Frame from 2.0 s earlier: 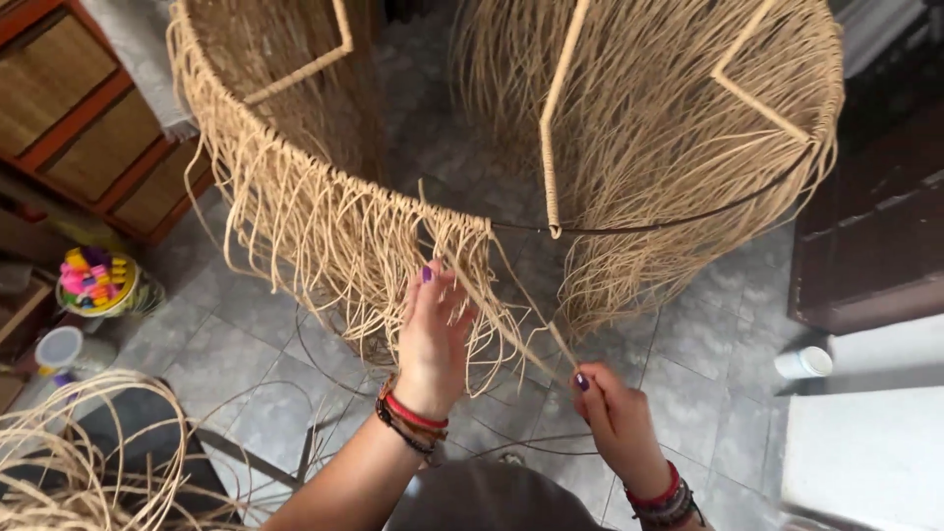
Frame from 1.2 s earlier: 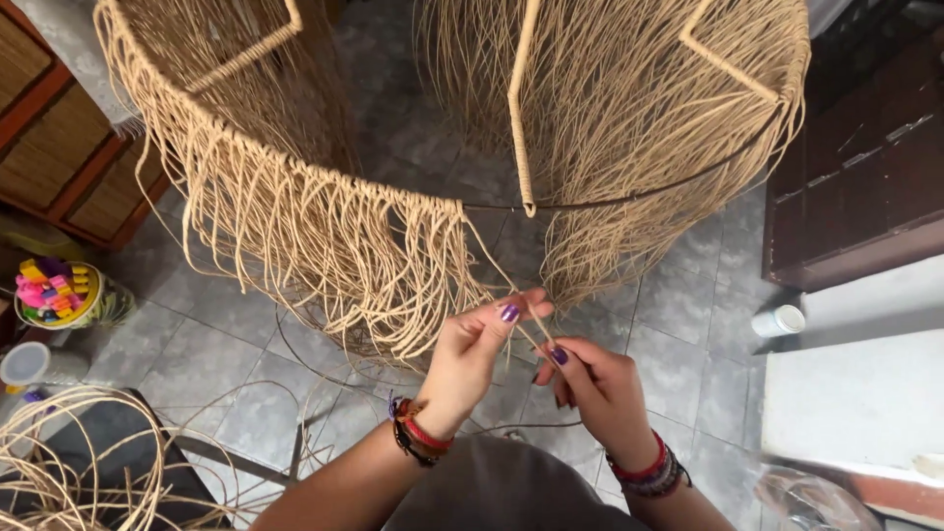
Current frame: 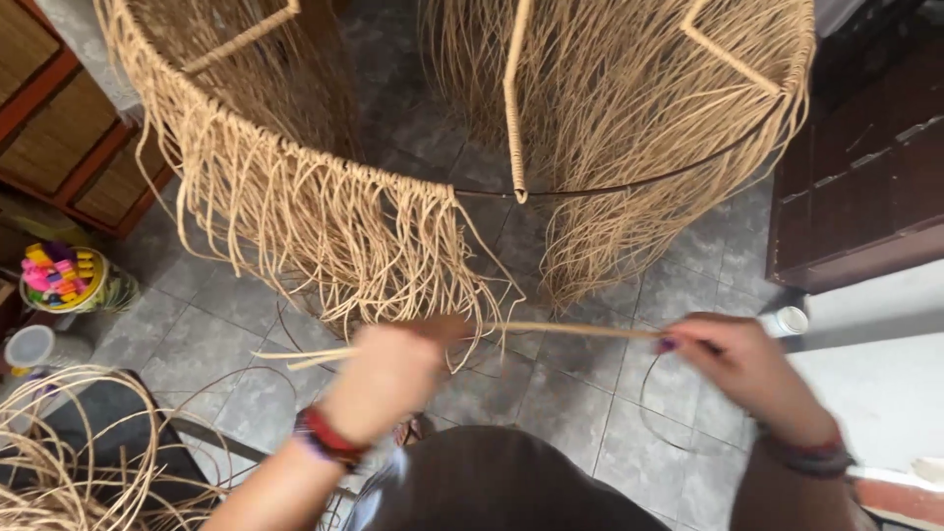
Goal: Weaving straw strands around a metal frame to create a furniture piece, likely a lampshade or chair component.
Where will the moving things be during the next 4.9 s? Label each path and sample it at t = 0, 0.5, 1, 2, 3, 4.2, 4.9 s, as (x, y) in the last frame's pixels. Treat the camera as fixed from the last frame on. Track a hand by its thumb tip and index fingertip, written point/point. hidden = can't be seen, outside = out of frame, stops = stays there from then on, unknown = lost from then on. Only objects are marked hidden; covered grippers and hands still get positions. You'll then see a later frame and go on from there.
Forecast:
long tan straw strand: (568, 329) (558, 347) (528, 347) (459, 300) (493, 194) (504, 204) (478, 215)
left hand: (436, 354)/(442, 356) (497, 361)/(506, 354) (497, 362)/(498, 360) (361, 295)/(365, 294) (496, 235)/(496, 240) (469, 258)/(472, 235) (385, 196)/(402, 203)
right hand: (666, 346)/(650, 353) (596, 348)/(594, 358) (547, 345)/(552, 356) (560, 311)/(564, 319) (494, 198)/(483, 161) (511, 246)/(504, 259) (495, 246)/(490, 251)

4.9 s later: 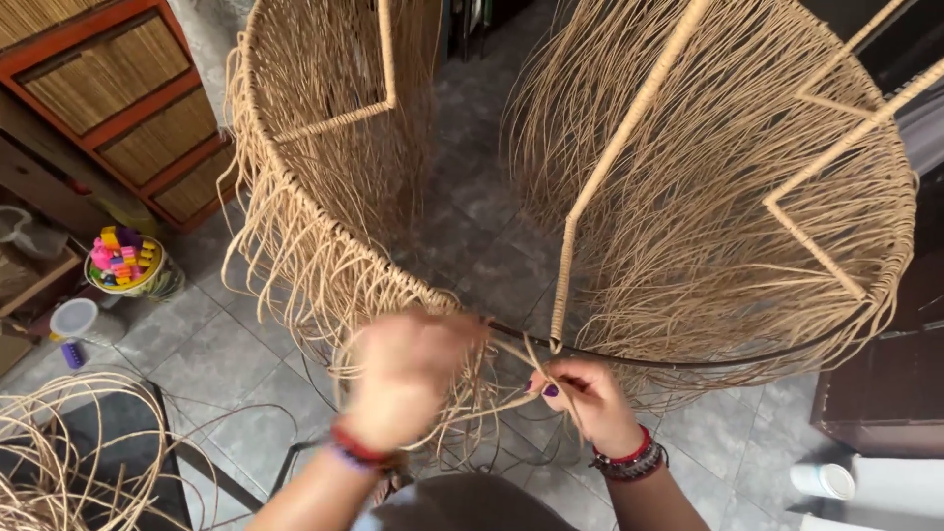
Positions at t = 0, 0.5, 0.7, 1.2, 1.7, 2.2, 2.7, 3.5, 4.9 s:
round metal lampshade frame with straw fringe: (572, 215) (572, 215) (572, 215) (572, 215) (572, 215) (572, 215) (572, 215) (572, 215) (577, 236)
long tan straw strand: (528, 361) (522, 367) (523, 365) (516, 393) (506, 378) (494, 376) (465, 213) (441, 230) (498, 375)
left hand: (441, 329)/(456, 342) (391, 331)/(371, 337) (382, 321)/(413, 330) (454, 359)/(457, 331) (437, 383)/(467, 336) (478, 369)/(502, 355) (470, 228)/(453, 274) (442, 261)/(446, 294) (466, 451)/(479, 399)
right hand: (537, 387)/(531, 393) (528, 396)/(522, 393) (529, 399)/(523, 395) (525, 389)/(514, 396) (515, 388)/(505, 398) (508, 382)/(495, 382) (508, 374)/(496, 370) (479, 391)/(463, 398) (505, 346)/(521, 341)

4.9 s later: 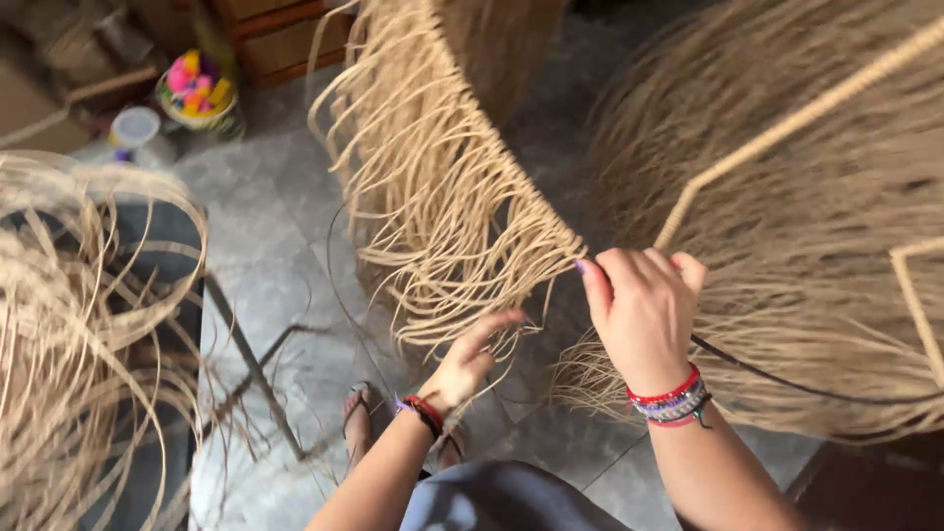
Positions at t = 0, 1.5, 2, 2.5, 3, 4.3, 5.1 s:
round metal lampshade frame with straw fringe: (690, 189) (272, 170) stops
long tan straw strand: hidden (70, 410) (200, 411) (146, 338) (122, 376) (95, 299) (173, 355)
left hand: (488, 359)/(520, 315) (49, 493)/(84, 462) (92, 434)/(115, 437) outside (251, 364)/(259, 377) outside outside/(45, 357)
right hand: (580, 264)/(597, 267) (76, 372)/(38, 377) (137, 296)/(138, 310) (276, 298)/(278, 314) (157, 321)/(152, 335) (237, 322)/(235, 341) (312, 349)/(297, 355)

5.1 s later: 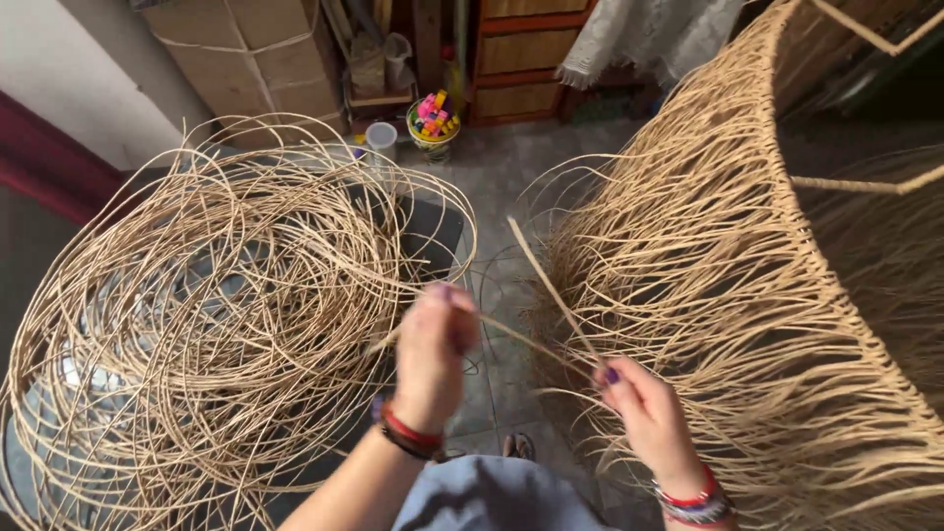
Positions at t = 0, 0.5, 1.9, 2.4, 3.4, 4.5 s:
long tan straw strand: (531, 344) (589, 367) outside outside outside (887, 518)
left hand: (449, 295)/(478, 315) (545, 308)/(575, 316) outside outside outside (825, 444)/(828, 460)
right hand: (608, 378)/(589, 377) (641, 412)/(619, 424) outside outside outside outside

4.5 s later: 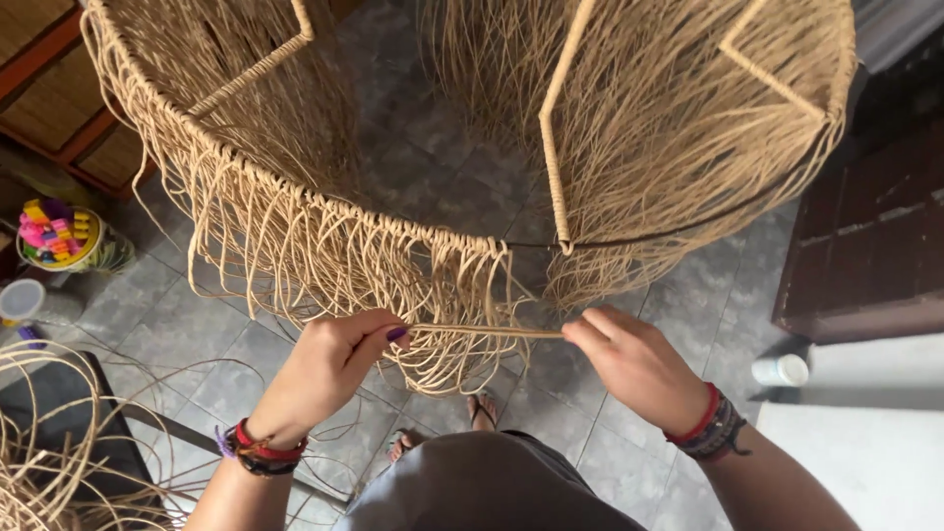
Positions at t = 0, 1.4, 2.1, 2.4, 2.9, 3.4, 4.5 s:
long tan straw strand: (484, 330) (548, 276) (553, 271) (537, 269) (544, 287) (520, 265) (501, 258)
left hand: (391, 331)/(411, 336) (543, 308)/(546, 333) (531, 249)/(521, 226) (505, 328)/(501, 313) (500, 274)/(515, 241) (424, 303)/(438, 270) (314, 289)/(318, 297)
right hand: (577, 336)/(577, 346) (552, 298)/(551, 254) (569, 291)/(558, 281) (556, 290)/(552, 308) (530, 303)/(526, 306) (531, 315)/(522, 308) (521, 304)/(516, 316)

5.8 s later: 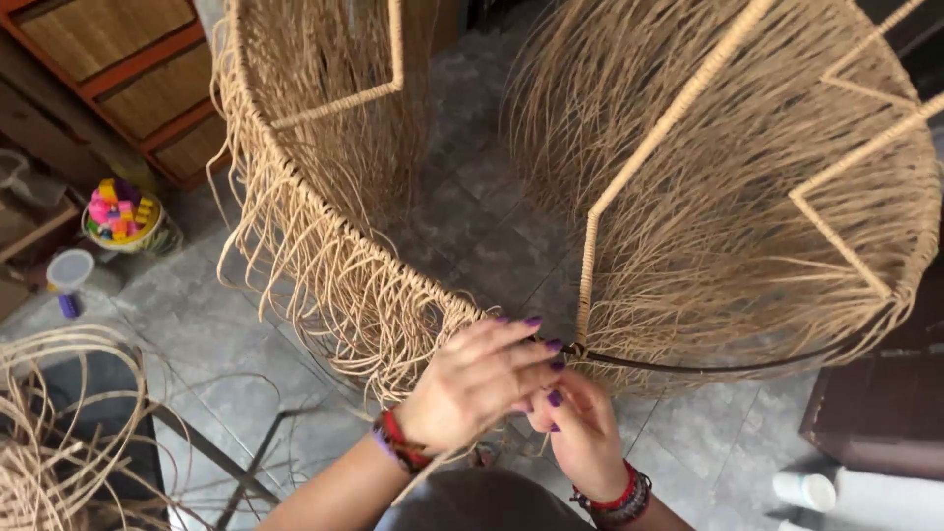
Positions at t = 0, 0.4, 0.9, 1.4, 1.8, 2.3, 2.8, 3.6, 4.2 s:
round metal lampshade frame with straw fringe: (594, 214) (594, 214) (594, 214) (594, 214) (594, 214) (598, 224) (586, 215) (373, 279) (373, 279)
long tan straw strand: (509, 416) (473, 212) (506, 317) (521, 344) (506, 375) (428, 393) (524, 435) hidden hidden
left hand: (530, 399)/(551, 369) (497, 257)/(486, 317) (447, 166)/(449, 223) (469, 367)/(485, 400) (465, 425)/(465, 469) (446, 426)/(439, 462) (514, 390)/(513, 395) (251, 496)/(285, 449) outside
right hand: (549, 392)/(545, 397) (531, 381)/(536, 376) (509, 387)/(488, 395) (527, 412)/(511, 413) (504, 430)/(498, 416) (520, 362)/(535, 355) (520, 339)/(535, 335) (379, 491)/(349, 458) outside

